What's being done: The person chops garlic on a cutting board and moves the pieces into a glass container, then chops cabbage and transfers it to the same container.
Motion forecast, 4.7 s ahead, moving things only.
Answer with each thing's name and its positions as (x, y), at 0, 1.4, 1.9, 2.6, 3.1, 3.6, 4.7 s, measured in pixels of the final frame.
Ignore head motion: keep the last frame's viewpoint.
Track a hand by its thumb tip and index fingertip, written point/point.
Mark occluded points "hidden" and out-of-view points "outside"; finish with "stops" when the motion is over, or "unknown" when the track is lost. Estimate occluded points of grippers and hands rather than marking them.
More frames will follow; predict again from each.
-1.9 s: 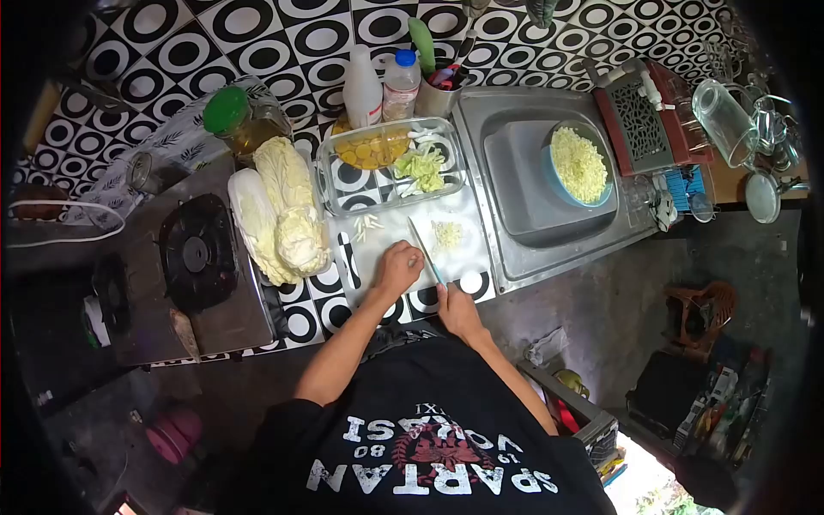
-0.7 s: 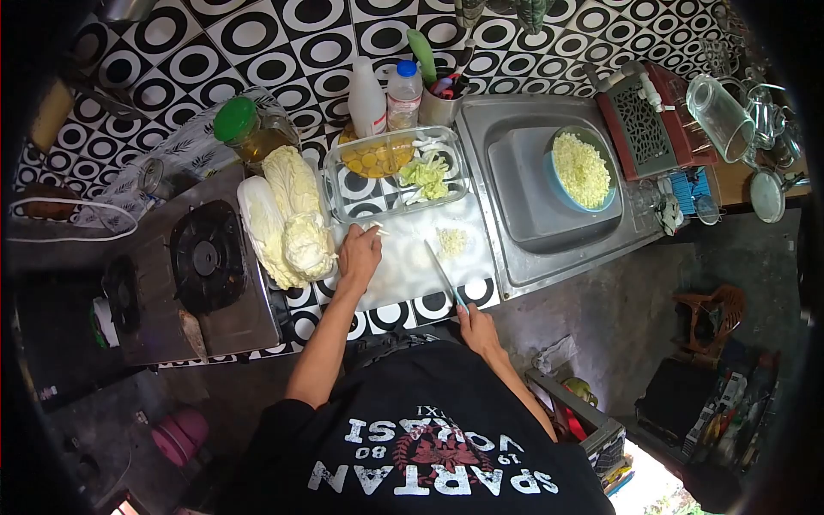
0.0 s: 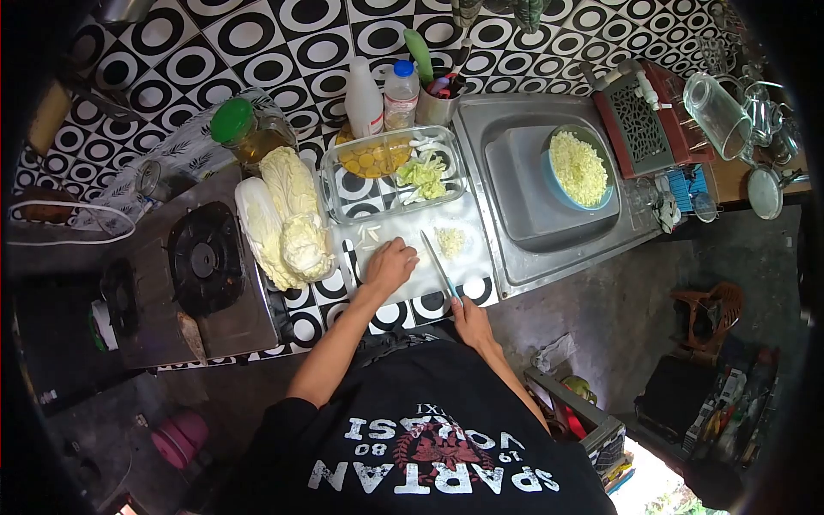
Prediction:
knife with light blue handle: (440, 268) (439, 269) (431, 252) (429, 253) stops
right hand: (455, 299)/(459, 309) (455, 299)/(460, 310) (444, 281)/(451, 290) (443, 281)/(450, 292) (438, 278)/(445, 289) stops

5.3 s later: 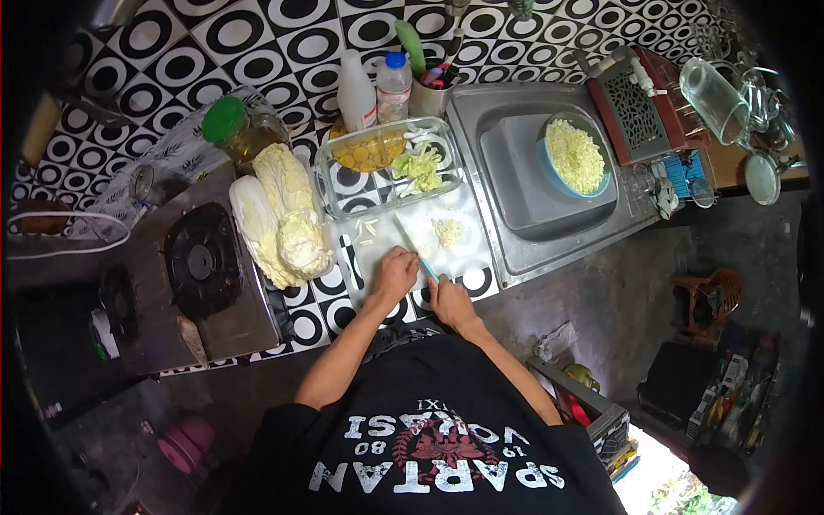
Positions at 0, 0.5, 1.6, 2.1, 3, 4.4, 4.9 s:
knife with light blue handle: (416, 251) (430, 259) (435, 261) (428, 266) (415, 274) (431, 249) (429, 250)
small bunch of garlic slivers: (366, 241) hidden (372, 245) (374, 244) (378, 248) (421, 249) (420, 249)
left hand: (415, 261)/(416, 256) (370, 254)/(372, 247) (373, 251)/(367, 237) (379, 252)/(374, 244) (378, 256)/(378, 248) (419, 251)/(421, 244) (418, 250)/(418, 247)
right hand: (433, 281)/(443, 289) (445, 289)/(454, 299) (448, 292)/(454, 303) (444, 296)/(449, 303) (435, 299)/(444, 307) (446, 278)/(453, 286) (441, 279)/(449, 288)

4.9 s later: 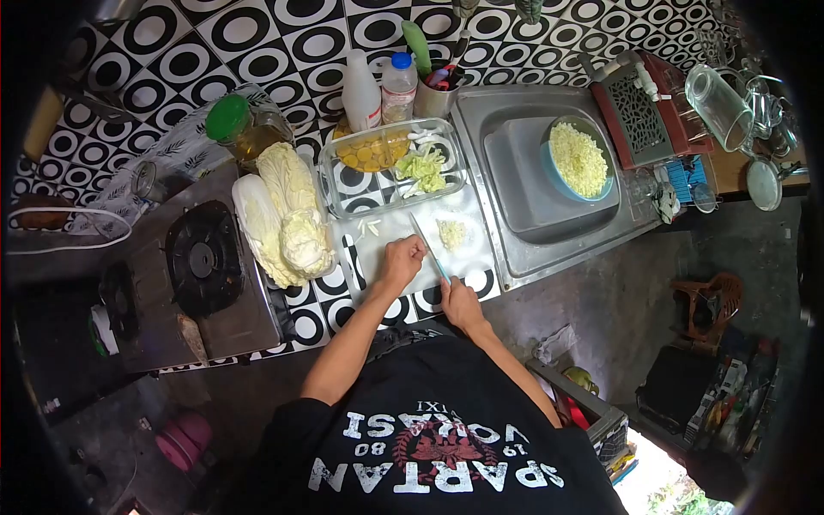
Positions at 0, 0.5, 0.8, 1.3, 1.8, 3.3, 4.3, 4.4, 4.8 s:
knife with light blue handle: (431, 251) (432, 249) (430, 254) (428, 255) (423, 248) (432, 260) (444, 268) stops
small bunch of garlic slivers: (362, 228) (362, 228) (362, 228) (362, 228) (362, 228) (375, 227) (407, 256) (410, 259) (419, 251)
left hand: (421, 251)/(421, 248) (422, 254)/(421, 243) (419, 256)/(421, 250) (418, 254)/(421, 251) (415, 254)/(419, 252) (382, 229)/(372, 221) (413, 266)/(410, 262) (412, 265)/(410, 258) (419, 258)/(420, 249)
right hand: (443, 280)/(451, 289) (447, 276)/(456, 290) (442, 285)/(449, 295) (439, 284)/(446, 293) (436, 276)/(444, 288) (454, 289)/(460, 298) (457, 300)/(462, 309) unknown

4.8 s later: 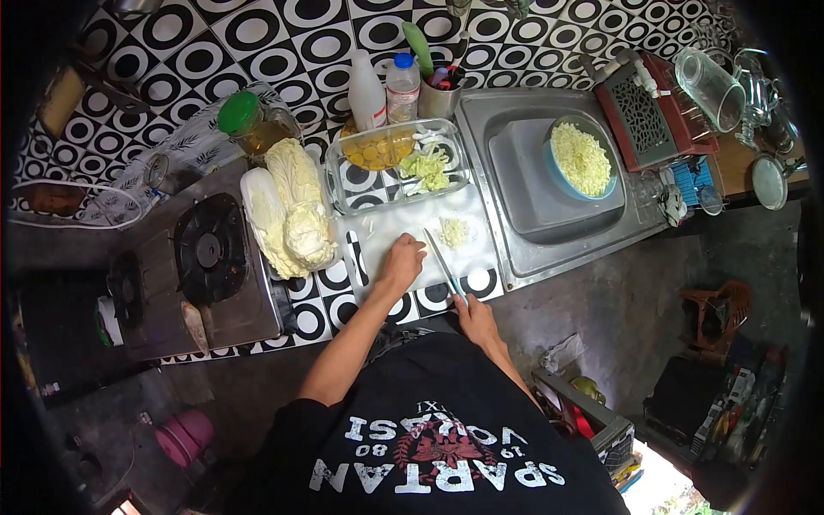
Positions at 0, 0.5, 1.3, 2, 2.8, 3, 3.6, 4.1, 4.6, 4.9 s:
knife with light blue handle: (445, 264) (449, 256) (439, 246) (432, 245) (432, 248) (430, 249) (430, 246) (438, 255) (433, 264) (444, 253)
left hand: (422, 255)/(423, 246) (428, 248)/(428, 242) (423, 247)/(428, 247) (420, 246)/(425, 243) (416, 245)/(419, 246) (415, 244)/(419, 246) (414, 246)/(418, 247) (378, 245)/(371, 234) (373, 241)/(373, 240) (419, 253)/(419, 252)
right hand: (458, 296)/(464, 308) (460, 288)/(464, 300) (451, 273)/(459, 288) (442, 272)/(451, 283) (443, 276)/(451, 292) (439, 277)/(447, 291) (444, 276)/(453, 285) (447, 287)/(455, 295) (446, 292)/(454, 301) (452, 286)/(461, 299)

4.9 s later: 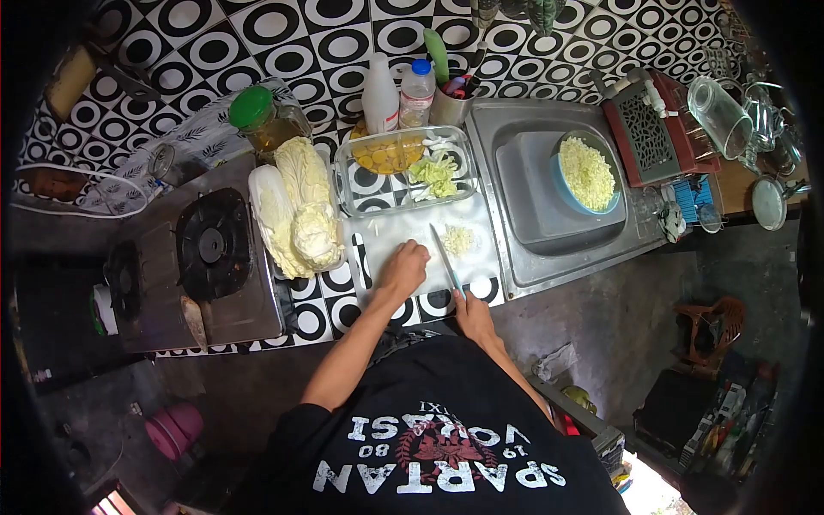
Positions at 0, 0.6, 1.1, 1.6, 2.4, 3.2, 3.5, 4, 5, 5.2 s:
knife with light blue handle: (448, 260) (442, 254) (437, 250) (435, 249) (438, 264) (443, 272) (452, 270) (448, 277) (455, 284) (458, 284)
white garlic sliver: (373, 228) (373, 228) (373, 228) (373, 228) (373, 228) (374, 233) hidden hidden (428, 260) (429, 258)
left hand: (424, 258)/(424, 258) (432, 261)/(432, 261) (431, 263)/(431, 261) (430, 263)/(430, 261) (428, 263)/(428, 260) (381, 234)/(371, 229) (407, 245)/(406, 245) (432, 263)/(429, 259) stops
right hand: (455, 293)/(462, 306) (452, 282)/(458, 293) (448, 280)/(455, 289) (445, 278)/(453, 290) (444, 292)/(452, 307) (451, 303)/(459, 315) (461, 302)/(466, 312) (458, 306)/(458, 312) (472, 312)/(472, 302) (476, 312)/(476, 301)

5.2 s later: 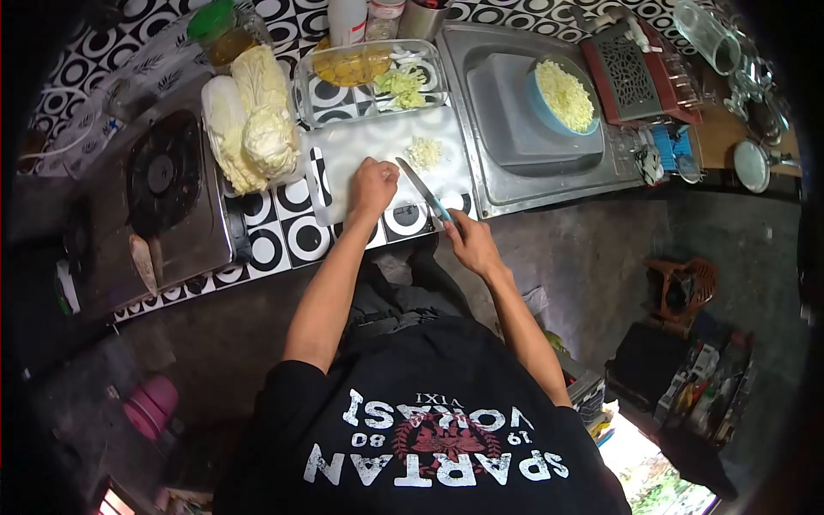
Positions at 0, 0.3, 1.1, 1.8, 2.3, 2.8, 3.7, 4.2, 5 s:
knife with light blue handle: (427, 194) (421, 196) (419, 192) (411, 188) (402, 193) (425, 181) (410, 171) (412, 179) (405, 180)
small garlic piece: hidden hidden hidden hidden (354, 144) (371, 157) (399, 179) stops
left hand: (394, 174)/(395, 172) (395, 174)/(395, 170) (394, 176)/(394, 172) (389, 176)/(390, 173) (360, 148)/(354, 139) (345, 153)/(347, 152) (400, 181)/(400, 178) stops
right hand: (449, 225)/(448, 214) (443, 229)/(443, 213) (441, 229)/(440, 212) (435, 226)/(432, 205) (437, 228)/(431, 208) (446, 220)/(445, 202) (434, 211)/(432, 190) (435, 221)/(432, 199) (425, 220)/(424, 199)

